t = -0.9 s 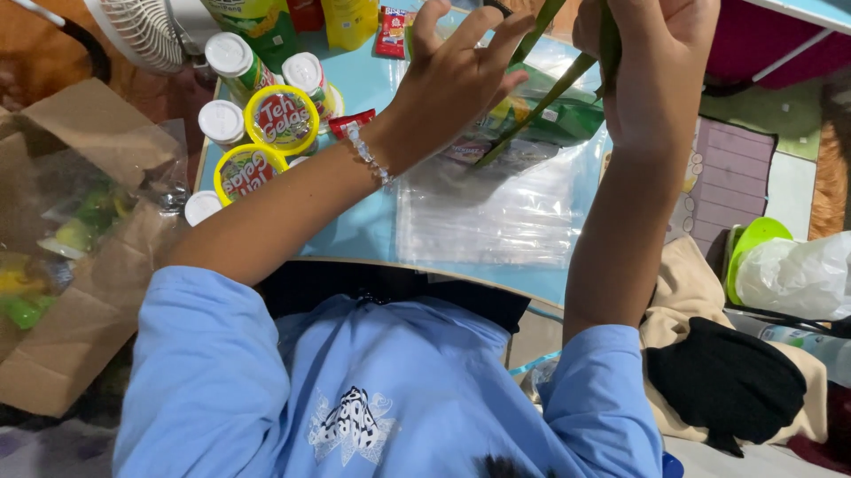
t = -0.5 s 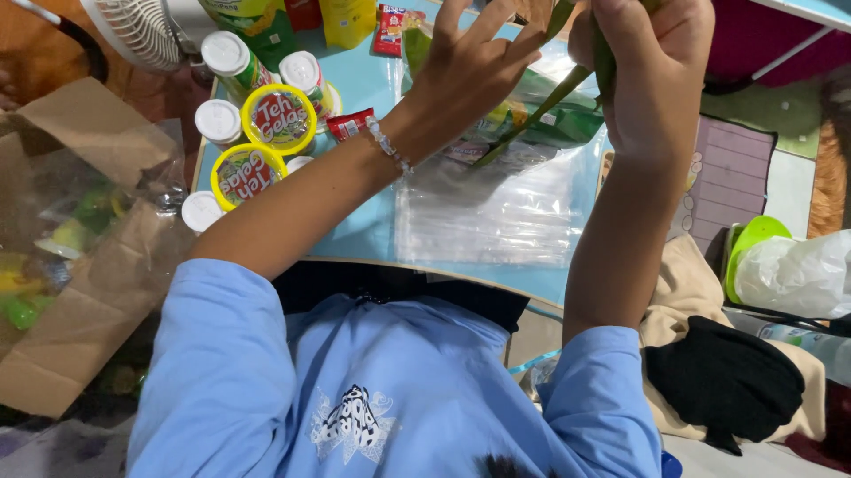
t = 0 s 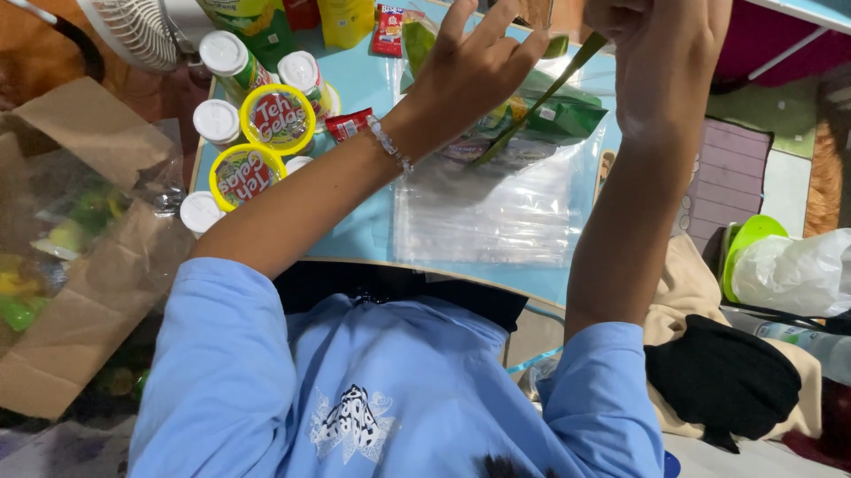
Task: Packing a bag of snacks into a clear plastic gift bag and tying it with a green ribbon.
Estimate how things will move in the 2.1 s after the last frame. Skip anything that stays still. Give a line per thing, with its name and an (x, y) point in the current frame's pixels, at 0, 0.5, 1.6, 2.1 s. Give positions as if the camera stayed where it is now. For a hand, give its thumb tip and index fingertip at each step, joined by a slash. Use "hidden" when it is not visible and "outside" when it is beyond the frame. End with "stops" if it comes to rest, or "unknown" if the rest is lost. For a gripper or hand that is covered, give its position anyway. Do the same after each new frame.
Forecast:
green ribbon: (569, 70) (564, 56) (542, 55) (540, 57)
left hand: (501, 36)/(534, 39) (500, 37)/(532, 45) (537, 93)/(511, 81) (500, 64)/(518, 79)
right hand: outside/(670, 14) outside/(643, 16) (595, 23)/(601, 26) (599, 33)/(598, 22)

